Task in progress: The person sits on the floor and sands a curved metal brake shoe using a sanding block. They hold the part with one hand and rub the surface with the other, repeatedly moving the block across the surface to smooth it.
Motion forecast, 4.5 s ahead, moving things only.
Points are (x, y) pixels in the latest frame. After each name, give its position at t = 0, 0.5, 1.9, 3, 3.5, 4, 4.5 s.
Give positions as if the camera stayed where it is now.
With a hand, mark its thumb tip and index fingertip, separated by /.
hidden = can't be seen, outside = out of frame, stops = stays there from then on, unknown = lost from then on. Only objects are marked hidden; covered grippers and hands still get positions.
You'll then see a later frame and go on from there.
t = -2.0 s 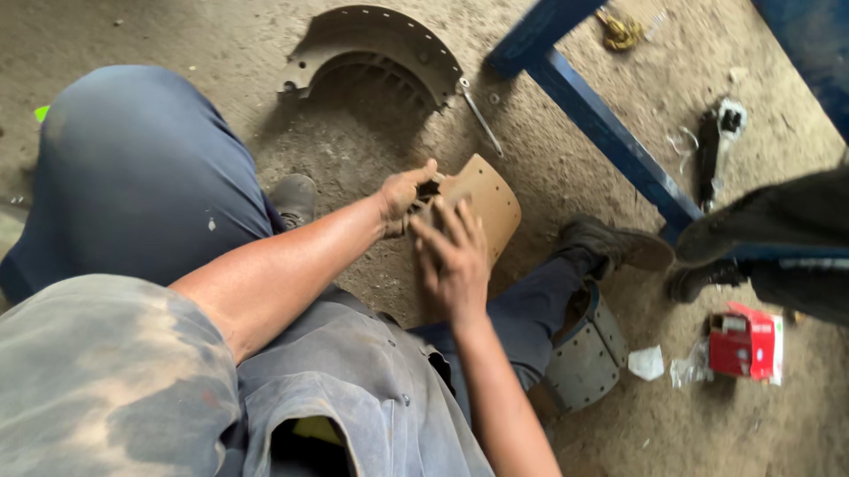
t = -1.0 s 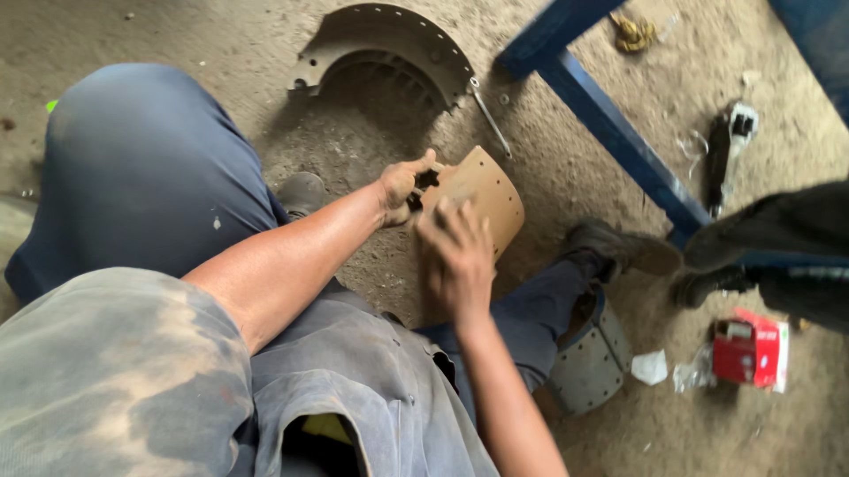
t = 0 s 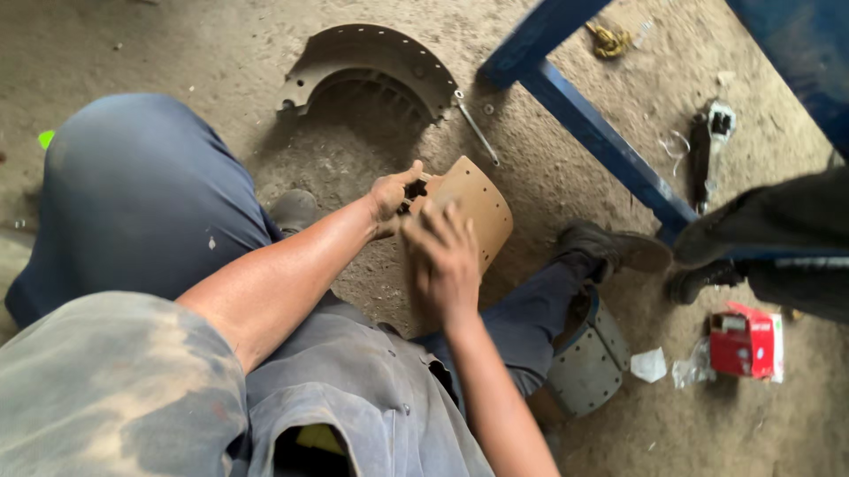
rusty tan curved brake shoe: (464, 228) (465, 227) (460, 232) (459, 226) (457, 226) (452, 225) (447, 229)
folded brown sandpaper: (435, 231) (438, 231) (436, 237) (435, 225) (444, 218) (447, 212) (447, 225)
right hand: (419, 246)/(411, 224) (412, 245)/(415, 218) (405, 252)/(410, 224) (412, 235)/(414, 208) (423, 229)/(422, 202) (416, 221)/(430, 191) (419, 232)/(430, 199)

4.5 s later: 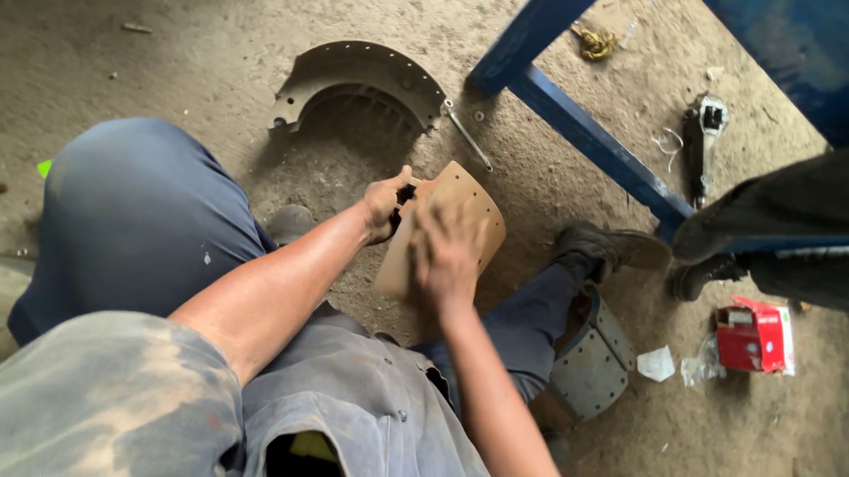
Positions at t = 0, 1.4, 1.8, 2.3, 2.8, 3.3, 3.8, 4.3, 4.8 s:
rusty tan curved brake shoe: (446, 233) (434, 250) (436, 248) (433, 238) (433, 242) (423, 235) (437, 218) (431, 215) (415, 245)
folded brown sandpaper: (443, 228) (431, 249) (433, 246) (429, 247) (426, 248) (427, 246) (436, 249) (417, 245) (469, 269)
left hand: (408, 167)/(430, 186) (406, 171)/(433, 188) (412, 172)/(434, 189) (396, 169)/(419, 185) (400, 168)/(424, 187) (394, 161)/(408, 182) (412, 163)/(416, 176) (396, 162)/(409, 177) (385, 182)/(387, 203)
right hand: (416, 236)/(425, 204) (400, 261)/(401, 234) (410, 249)/(409, 219) (409, 251)/(406, 223) (412, 256)/(407, 229) (407, 257)/(409, 227) (414, 261)/(415, 229) (381, 254)/(397, 221) (468, 246)/(477, 230)

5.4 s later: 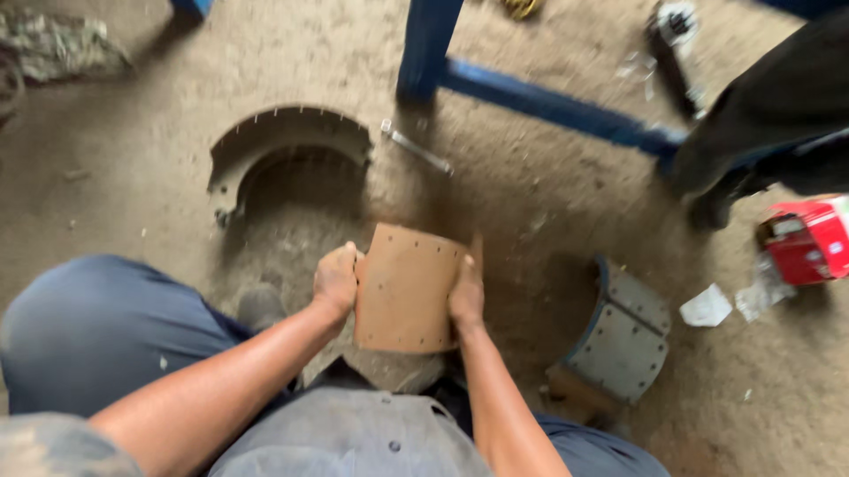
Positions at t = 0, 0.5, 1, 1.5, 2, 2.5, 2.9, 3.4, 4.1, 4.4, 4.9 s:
rusty tan curved brake shoe: (409, 289) (401, 287) (412, 282) (423, 264) (426, 266) (418, 271) (416, 280) (416, 288) (422, 284) (425, 278) (428, 277)
folded brown sandpaper: (475, 262) (466, 283) (465, 309) (475, 299) (481, 284) (479, 259) (440, 221) (421, 241) (479, 261) (404, 279) (418, 258)
left hand: (351, 245)/(365, 268) (337, 238)/(349, 261) (375, 242)/(365, 252) (386, 217)/(379, 241) (369, 215)/(378, 239) (359, 224)/(377, 247) (367, 244)/(385, 257) (366, 261)/(377, 267) (370, 258)/(382, 267) (365, 257)/(374, 264) (370, 258)/(376, 264)
right hand: (456, 258)/(458, 242) (469, 268)/(457, 263) (475, 285)/(463, 280) (464, 279)/(464, 264) (482, 263)/(467, 252) (471, 250)/(482, 227) (420, 257)/(427, 238) (410, 273)/(423, 245) (456, 258)/(454, 245) (398, 328)/(407, 295) (410, 309)/(425, 273)

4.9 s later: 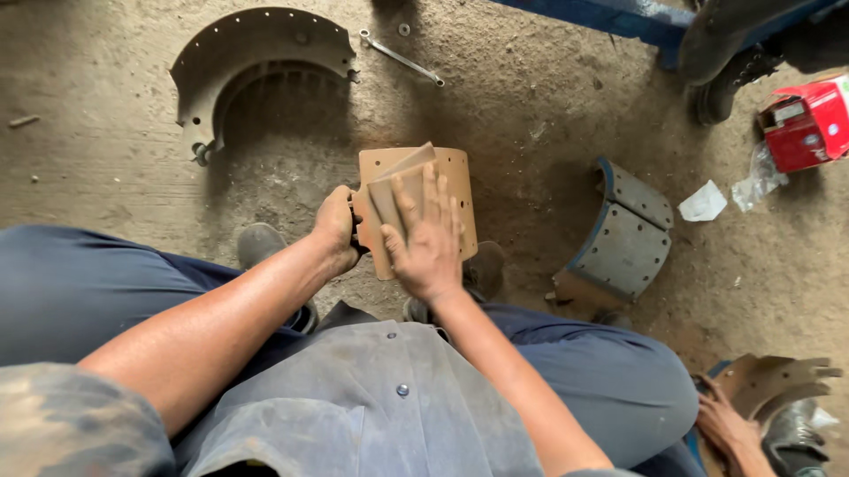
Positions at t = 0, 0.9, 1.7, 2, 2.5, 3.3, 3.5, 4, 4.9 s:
rusty tan curved brake shoe: (417, 212) (406, 230) (403, 216) (412, 214) stops
folded brown sandpaper: (406, 189) (445, 192) (396, 154) (376, 167) (408, 154) (432, 155) (441, 177) (514, 148) (435, 162)
left hand: (353, 196)/(360, 201) (351, 204)/(364, 214) (349, 194)/(366, 202) (349, 192)/(371, 197) (352, 192)/(366, 203) (360, 195)/(376, 203) stops
right hand: (402, 243)/(414, 206) (426, 214)/(434, 183) (392, 191)/(394, 156) (371, 220)/(366, 187) (383, 204)/(384, 169) (412, 180)/(434, 153) (424, 193)/(459, 156) (510, 167)/(498, 156) (445, 198)/(441, 159)

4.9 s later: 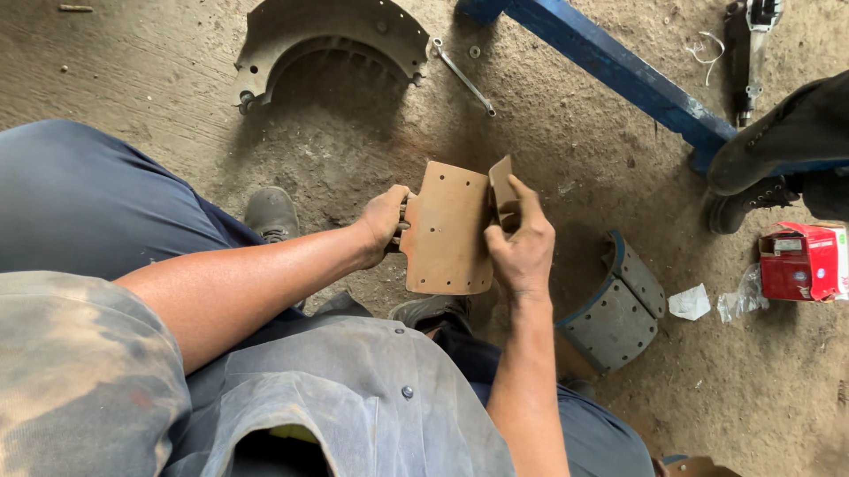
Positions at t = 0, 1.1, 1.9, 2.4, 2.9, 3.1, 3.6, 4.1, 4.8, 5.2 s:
rusty tan curved brake shoe: (451, 229) (457, 225) (454, 226) (455, 227) (454, 222) (454, 222) (453, 225) (437, 223) (444, 226) (473, 211)
folded brown sandpaper: (503, 189) (444, 222) (482, 221) (461, 214) (467, 218) (437, 222) (511, 219) (494, 199) (507, 220) (528, 211)
left hand: (409, 193)/(421, 207) (396, 186)/(420, 199) (404, 184)/(414, 199) (407, 185)/(415, 202) (404, 182)/(414, 200) (403, 180)/(411, 198) (403, 177)/(417, 198) (398, 190)/(409, 202) (413, 183)/(407, 195) (440, 185)/(453, 192)
right hand: (500, 225)/(509, 188) (438, 256)/(426, 219) (461, 236)/(452, 209) (447, 239)/(442, 210) (453, 257)/(455, 213) (419, 237)/(440, 197) (499, 210)/(505, 188) (475, 214)/(465, 211) (494, 214)/(497, 197) (522, 197)/(529, 176)

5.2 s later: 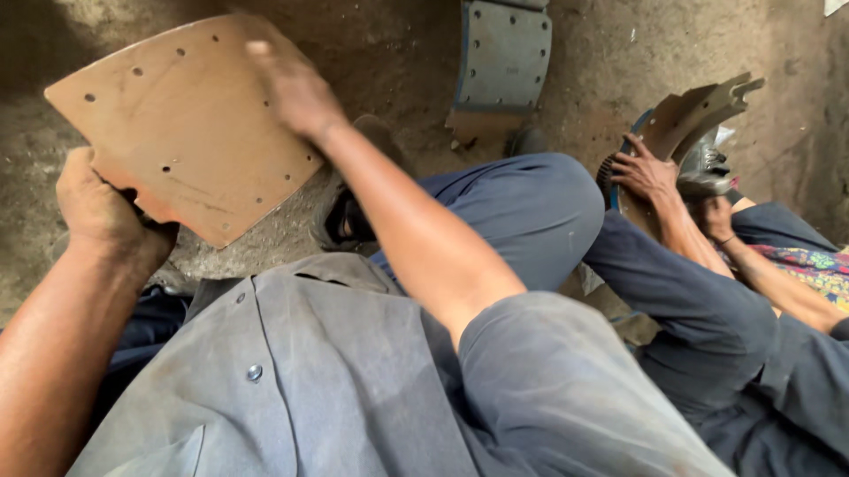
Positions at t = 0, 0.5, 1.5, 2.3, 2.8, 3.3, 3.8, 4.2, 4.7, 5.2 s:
rusty tan curved brake shoe: (192, 126) (186, 146) (195, 168) (188, 149) (184, 159) (140, 123) (96, 114) (105, 131) (133, 145) (150, 151)
folded brown sandpaper: (272, 53) (241, 63) (237, 76) (163, 155) (286, 87) (138, 164) (111, 166) (246, 110) (267, 122) (281, 130)
left hand: (109, 140)/(135, 131) (85, 163)/(111, 168) (106, 179)/(136, 174) (85, 177)/(111, 164) (69, 144)/(88, 139) (2, 106)/(32, 147) outside outside outside/(7, 172) outside/(16, 168)
right hand: (236, 47)/(229, 6) (212, 76)/(200, 69) (187, 83)/(190, 18) (178, 209)/(151, 137) (267, 90)/(280, 62) (148, 220)/(120, 140) (129, 200)/(121, 183) (237, 91)/(222, 76) (241, 93)/(228, 68) (257, 82)/(242, 79)

